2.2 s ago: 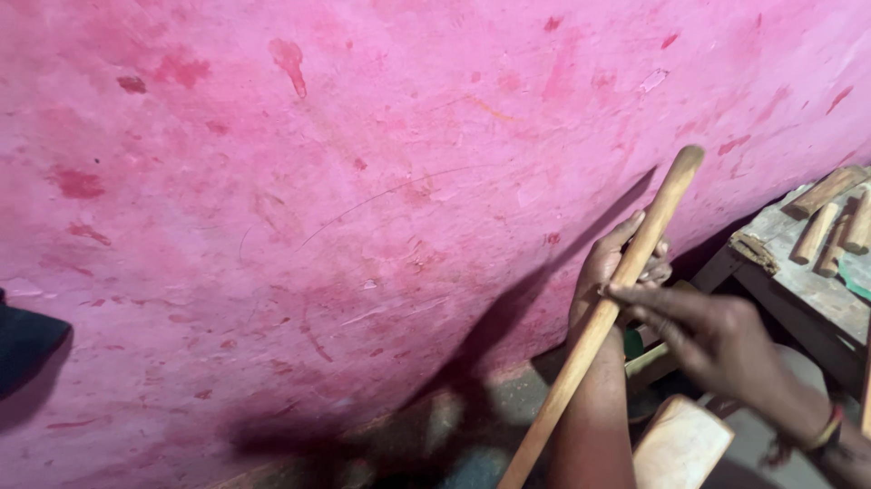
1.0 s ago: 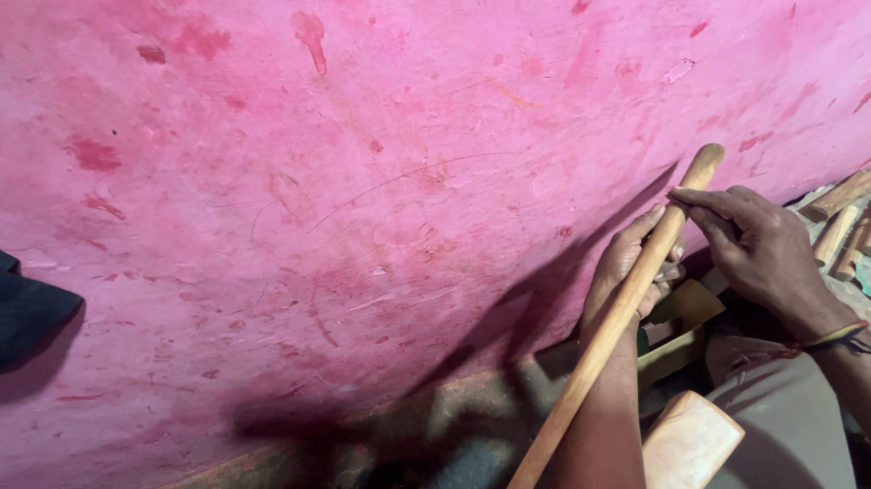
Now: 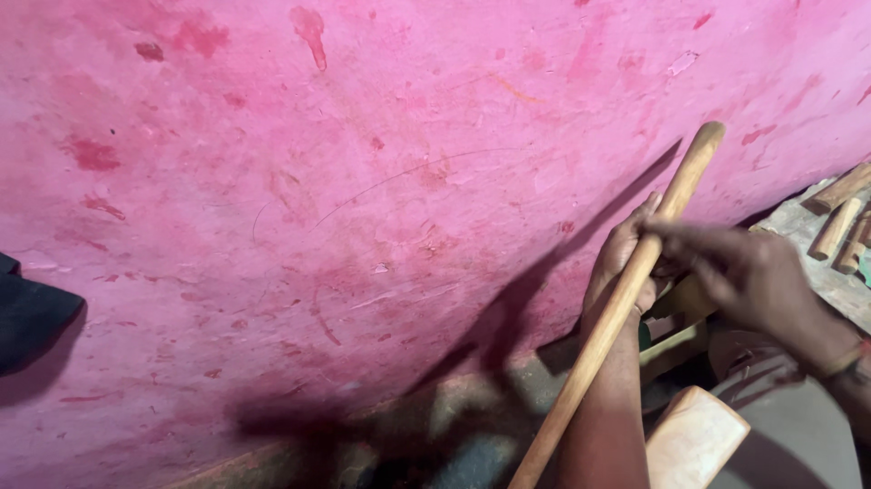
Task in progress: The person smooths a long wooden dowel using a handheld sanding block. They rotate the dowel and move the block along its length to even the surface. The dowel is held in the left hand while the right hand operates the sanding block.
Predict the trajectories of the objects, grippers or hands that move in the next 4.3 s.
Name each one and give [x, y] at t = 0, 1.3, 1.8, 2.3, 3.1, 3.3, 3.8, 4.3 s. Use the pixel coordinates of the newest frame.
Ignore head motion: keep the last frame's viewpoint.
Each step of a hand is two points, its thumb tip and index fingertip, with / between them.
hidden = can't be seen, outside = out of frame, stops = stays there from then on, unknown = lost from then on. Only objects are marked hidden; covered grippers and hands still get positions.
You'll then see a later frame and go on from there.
small sanding piece: [644, 225] [631, 253] [659, 213] [650, 215] [633, 256] [645, 233] [641, 243] [659, 234]
right hand: [679, 255]/[652, 222] [665, 282]/[641, 257] [679, 238]/[667, 203] [680, 243]/[665, 215] [660, 286]/[640, 258] [670, 259]/[652, 229] [667, 270]/[638, 233] [685, 265]/[667, 235]

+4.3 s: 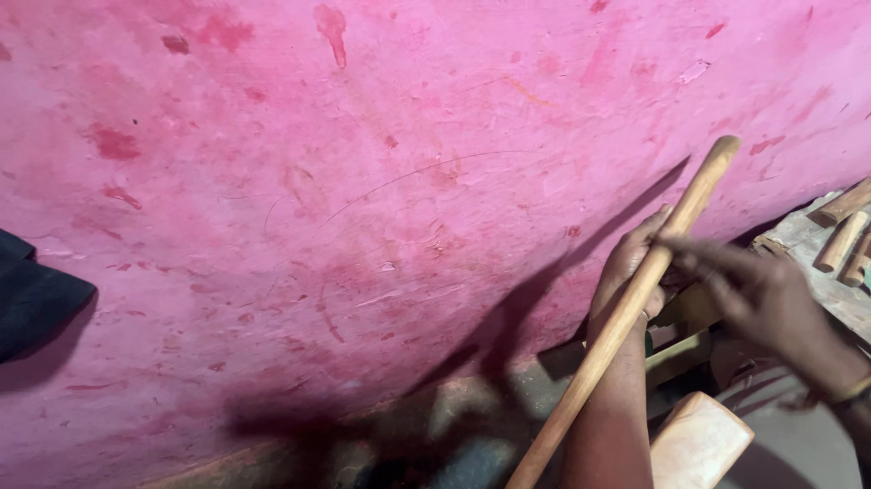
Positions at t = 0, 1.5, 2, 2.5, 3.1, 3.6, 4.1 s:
small sanding piece: [659, 240] [648, 247] [637, 253] [639, 251] [665, 223] [668, 219] [658, 232]
right hand: [684, 271]/[667, 241] [679, 278]/[656, 242] [669, 282]/[641, 252] [671, 277]/[647, 249] [683, 245]/[666, 217] [698, 245]/[682, 219] [680, 255]/[666, 232]

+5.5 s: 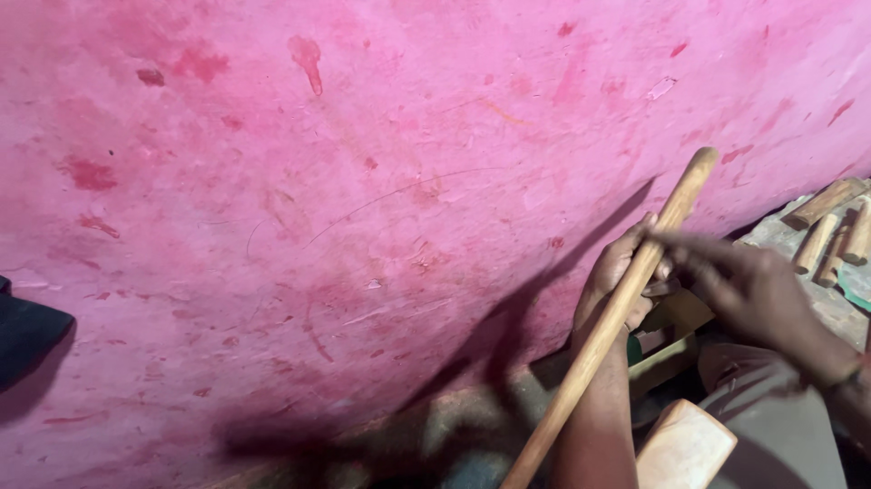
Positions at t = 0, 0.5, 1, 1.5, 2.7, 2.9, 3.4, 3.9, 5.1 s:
long wooden dowel: [614, 316] [614, 315] [625, 312] [617, 316] [603, 314] [606, 320] [600, 330] [604, 331] [611, 326]
small sanding piece: [649, 235] [676, 209] [700, 195] [699, 188] [652, 223] [684, 189] [693, 187] [690, 193] [650, 246]
left hand: [647, 217]/[672, 238] [650, 220]/[673, 230] [662, 214]/[693, 224] [660, 218]/[692, 228] [640, 218]/[659, 229] [650, 219]/[673, 225] [651, 225]/[672, 235] stops
right hand: [673, 261]/[661, 238] [702, 233]/[681, 206] [727, 218]/[712, 189] [725, 216]/[708, 186] [674, 252]/[660, 220] [712, 218]/[695, 190] [727, 219]/[713, 196] [710, 212]/[696, 185] [684, 278]/[667, 255]

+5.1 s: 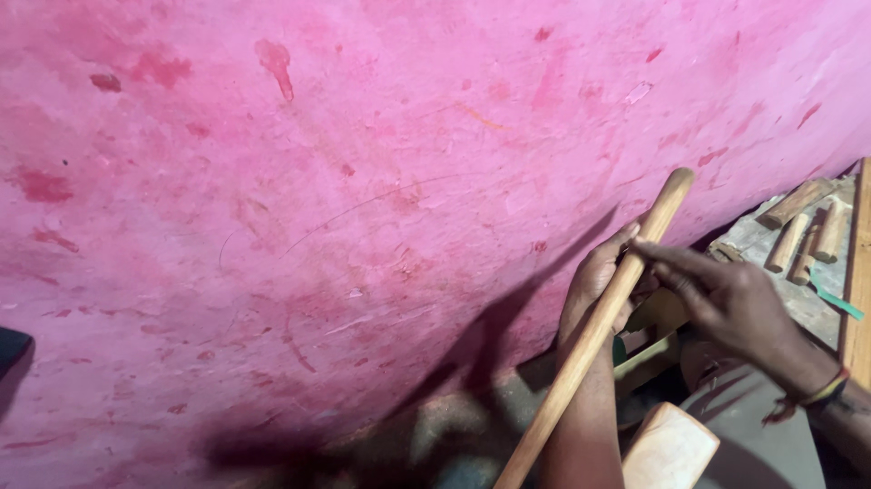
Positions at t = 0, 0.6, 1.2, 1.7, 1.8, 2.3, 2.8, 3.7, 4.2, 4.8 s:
small sanding piece: [634, 247] [665, 213] [678, 199] [682, 198] [648, 233] [630, 245] [630, 248] [633, 246] [623, 254] [656, 211]
right hand: [667, 279]/[651, 256] [690, 234]/[673, 208] [691, 218]/[678, 192] [693, 215]/[676, 192] [674, 259]/[658, 237] [652, 277]/[636, 247] [654, 280]/[631, 242] [660, 283]/[642, 247] [650, 289]/[632, 263] [683, 232]/[663, 205]

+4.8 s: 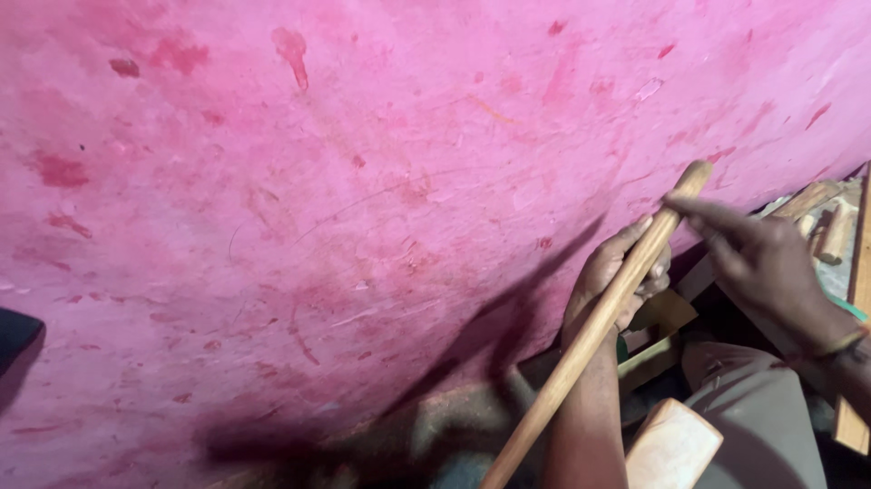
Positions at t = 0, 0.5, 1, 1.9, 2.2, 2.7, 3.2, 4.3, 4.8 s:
small sanding piece: [668, 202] [667, 209] [665, 202] [663, 217] [629, 255] [626, 257] [625, 258] [654, 226] [664, 213]
left hand: [643, 220]/[667, 231] [645, 219]/[674, 231] [646, 209]/[680, 228] [648, 214]/[677, 223] [636, 217]/[662, 235] [642, 212]/[666, 204] [638, 214]/[662, 216] [641, 213]/[666, 222] [645, 217]/[667, 228]
right hand: [695, 225]/[676, 197] [686, 232]/[673, 207] [690, 232]/[675, 207] [693, 240]/[672, 217] [658, 295]/[638, 256] [656, 293]/[632, 256] [654, 297]/[636, 260] [680, 254]/[664, 226] [693, 242]/[670, 210]

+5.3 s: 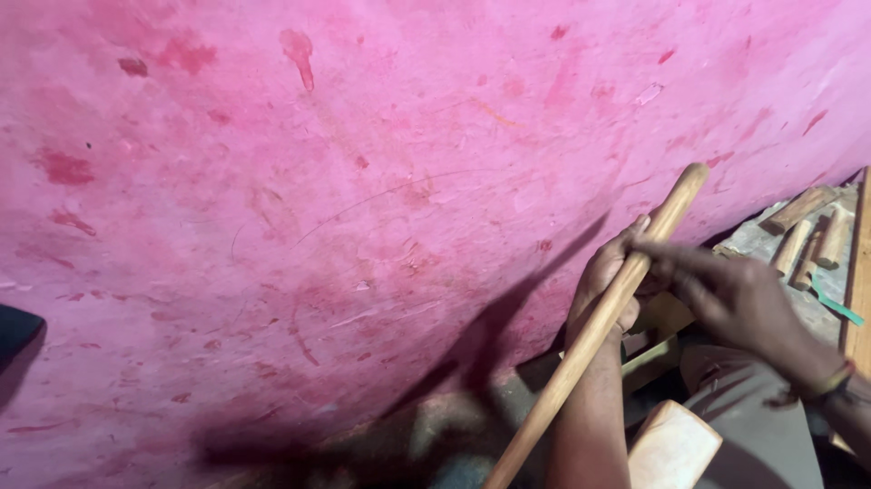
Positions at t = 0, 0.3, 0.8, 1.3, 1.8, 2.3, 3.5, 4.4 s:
small sanding piece: [634, 246] [621, 269] [622, 279] [636, 257] [654, 246] [663, 253] [652, 252] [634, 278]
right hand: [666, 275]/[640, 243] [654, 299]/[632, 261] [654, 316]/[629, 282] [661, 290]/[639, 263] [684, 274]/[657, 244] [695, 281]/[671, 250] [662, 268]/[657, 256] [654, 278]/[645, 271]

